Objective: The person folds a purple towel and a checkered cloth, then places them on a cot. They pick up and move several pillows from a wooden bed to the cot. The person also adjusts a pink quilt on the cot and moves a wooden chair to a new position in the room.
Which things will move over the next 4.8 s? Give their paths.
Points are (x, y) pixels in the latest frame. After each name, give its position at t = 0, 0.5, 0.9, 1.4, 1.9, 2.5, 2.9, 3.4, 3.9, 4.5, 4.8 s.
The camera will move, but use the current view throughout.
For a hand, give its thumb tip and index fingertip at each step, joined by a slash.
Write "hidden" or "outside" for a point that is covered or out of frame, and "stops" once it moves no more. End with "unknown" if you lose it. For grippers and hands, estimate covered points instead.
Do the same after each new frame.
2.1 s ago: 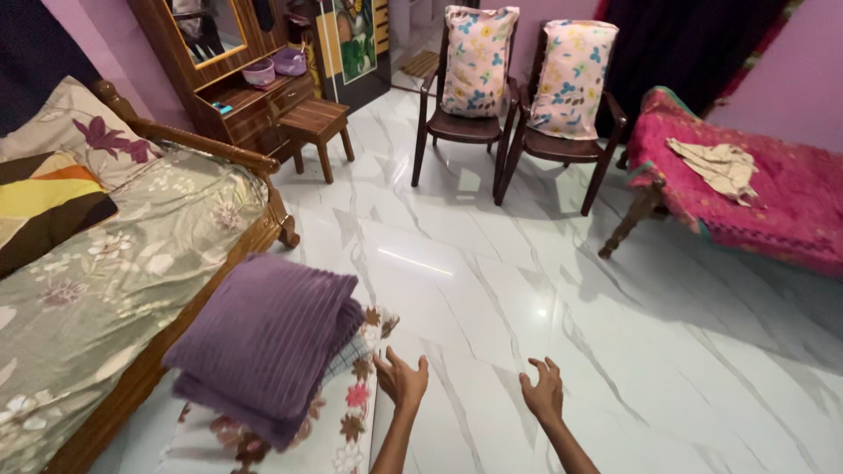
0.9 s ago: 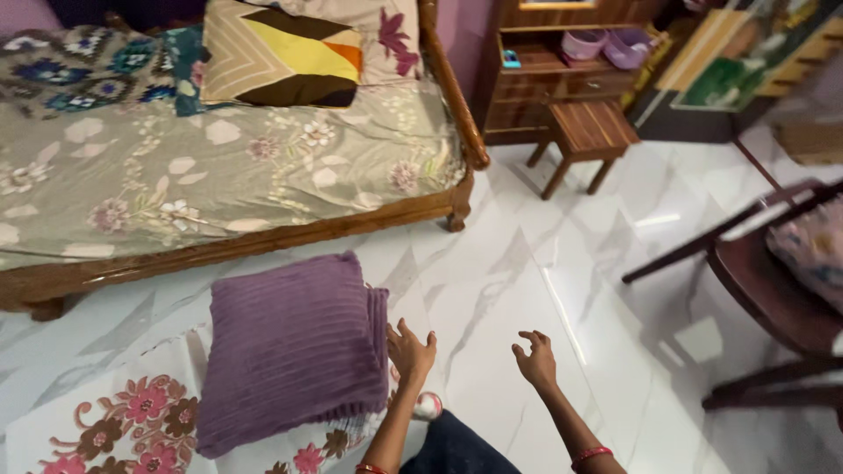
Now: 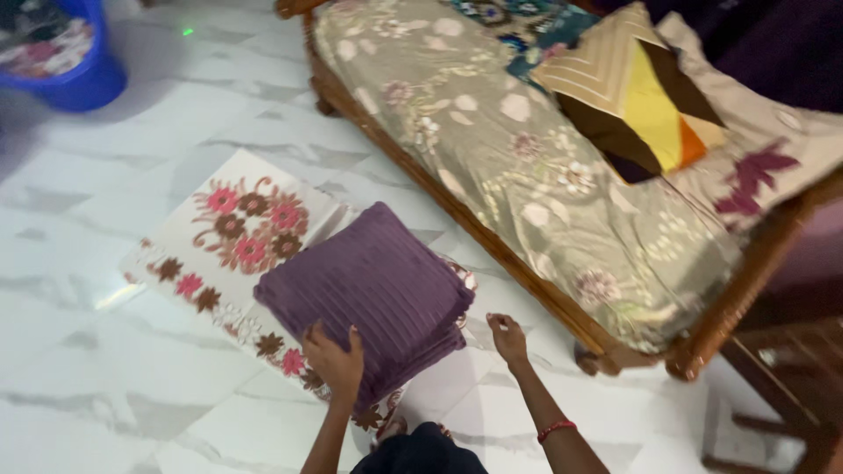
purple ribbed cushion: (365, 290) (373, 308) (374, 309) (381, 299) (536, 267) (652, 239) stops
purple ribbed cushion: (424, 355) (424, 355) (424, 355) (424, 355) (424, 355) (424, 355) (424, 355) (424, 355) (397, 344) (403, 348) (404, 339)
left hand: (353, 325)/(317, 321) (324, 336)/(306, 351) (319, 336)/(307, 344) (339, 322)/(314, 323) (504, 248)/(469, 241) (630, 254)/(624, 218) (565, 248)/(560, 216) (419, 253)/(393, 237) (346, 326)/(308, 338) (346, 336)/(339, 364) (359, 319)/(339, 337)
right hand: (488, 313)/(492, 314) (439, 256)/(449, 260) (426, 260)/(437, 271) (455, 257)/(450, 271) (625, 252)/(605, 265) (682, 248)/(718, 244) (660, 243)/(696, 226) (493, 235)/(504, 211) (431, 285)/(440, 262) (431, 288)/(448, 296) (443, 282)/(454, 292)

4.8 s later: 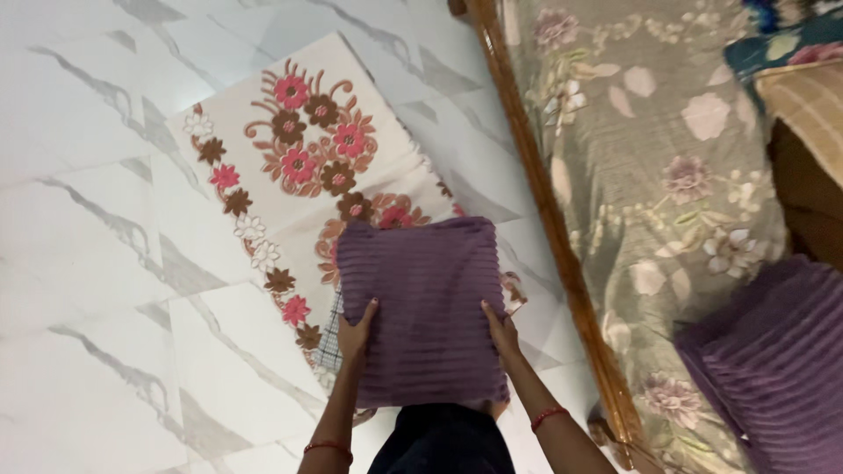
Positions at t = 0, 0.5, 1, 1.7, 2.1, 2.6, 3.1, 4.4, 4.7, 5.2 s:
purple ribbed cushion: (421, 312) (628, 293) (774, 362) (784, 350) (784, 350) (784, 350) (784, 350) hidden hidden hidden
folded checkered cloth: (329, 332) (329, 332) (329, 332) (329, 332) (329, 332) (386, 304) (396, 296) (235, 308) (229, 320) (221, 340)
small light blue cloth: hidden hidden hidden hidden hidden hidden (393, 291) (393, 291) (410, 288) (401, 279)
left hand: (374, 305)/(349, 305) (622, 297)/(582, 262) (769, 406)/(760, 328) (526, 320)/(495, 286) (395, 336)/(358, 329) (372, 336)/(342, 313) (388, 333)/(359, 306) (231, 316)/(264, 284) (230, 335)/(257, 312) (223, 357)/(248, 330)
right hand: (485, 304)/(493, 313) (744, 339)/(737, 349) outside (608, 310)/(637, 284) (463, 307)/(471, 290) (412, 287)/(425, 285) (446, 296)/(463, 297) (399, 229)/(400, 238) (398, 294)/(408, 287) (389, 281)/(391, 278)

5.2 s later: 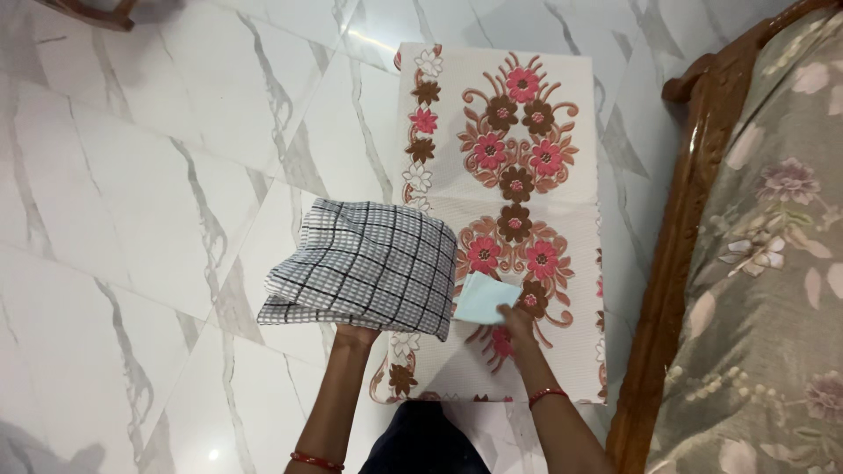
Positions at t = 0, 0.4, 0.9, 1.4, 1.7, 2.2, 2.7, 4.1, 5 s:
folded checkered cloth: (365, 267) (368, 316) outside outside outside outside outside outside outside
small light blue cloth: (486, 299) (475, 249) (243, 389) outside outside outside outside outside outside
left hand: (342, 277)/(367, 265) (340, 321)/(373, 293) outside/(170, 473) outside outside outside outside outside outside
right hand: (494, 300)/(493, 298) (481, 338)/(490, 315) (343, 452)/(348, 410) outside outside outside outside outside outside

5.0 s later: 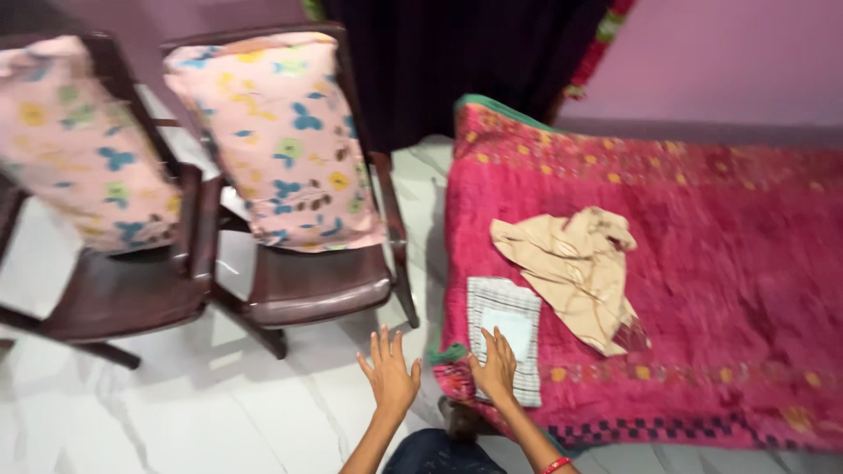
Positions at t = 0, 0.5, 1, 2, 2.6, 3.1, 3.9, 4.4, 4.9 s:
left hand: (417, 363)/(397, 334) outside outside outside outside unknown
right hand: (469, 354)/(484, 325) (231, 473)/(218, 430) outside outside outside outside unknown

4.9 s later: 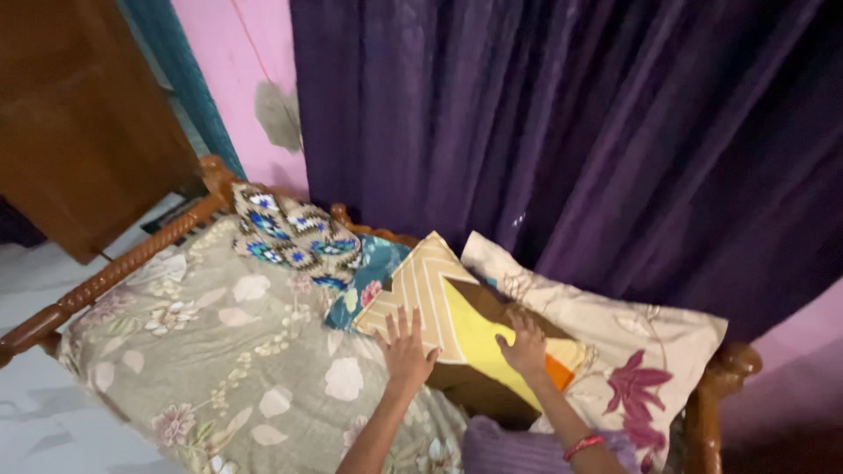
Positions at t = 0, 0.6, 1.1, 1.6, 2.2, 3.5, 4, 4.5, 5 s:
yellow and brown geometric cushion: (468, 329) (468, 329) (468, 329) (462, 320) (455, 326) (519, 351) (498, 387) (528, 427) outside
left hand: (439, 354)/(414, 309) (435, 333)/(415, 294) (419, 335)/(402, 297) (416, 333)/(400, 296) (425, 364)/(407, 329) (449, 298)/(450, 294) (423, 328)/(421, 318) (454, 352)/(449, 338) (530, 380)/(525, 369)
right hand: (497, 339)/(510, 310) (479, 330)/(489, 309) (481, 315)/(507, 292) (481, 328)/(513, 299) (470, 350)/(502, 329) (649, 350)/(642, 350) (638, 373)/(628, 369) (697, 419)/(683, 410) outside

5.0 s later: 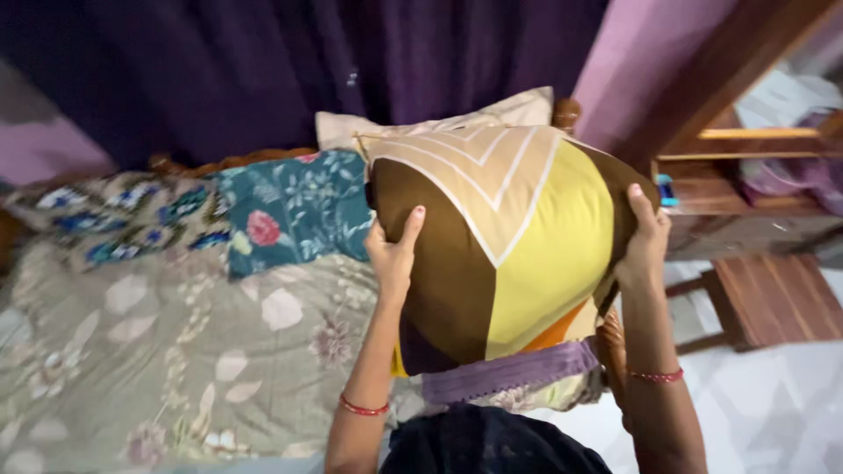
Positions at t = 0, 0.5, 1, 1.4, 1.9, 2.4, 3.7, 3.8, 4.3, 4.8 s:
yellow and brown geometric cushion: (501, 248) (569, 266) (754, 367) outside outside outside hidden hidden hidden hidden
left hand: (417, 215)/(411, 210) (503, 197)/(499, 195) (710, 260)/(688, 260) outside outside outside outside unknown
right hand: (633, 192)/(621, 186) (733, 259)/(717, 249) outside outside outside unknown

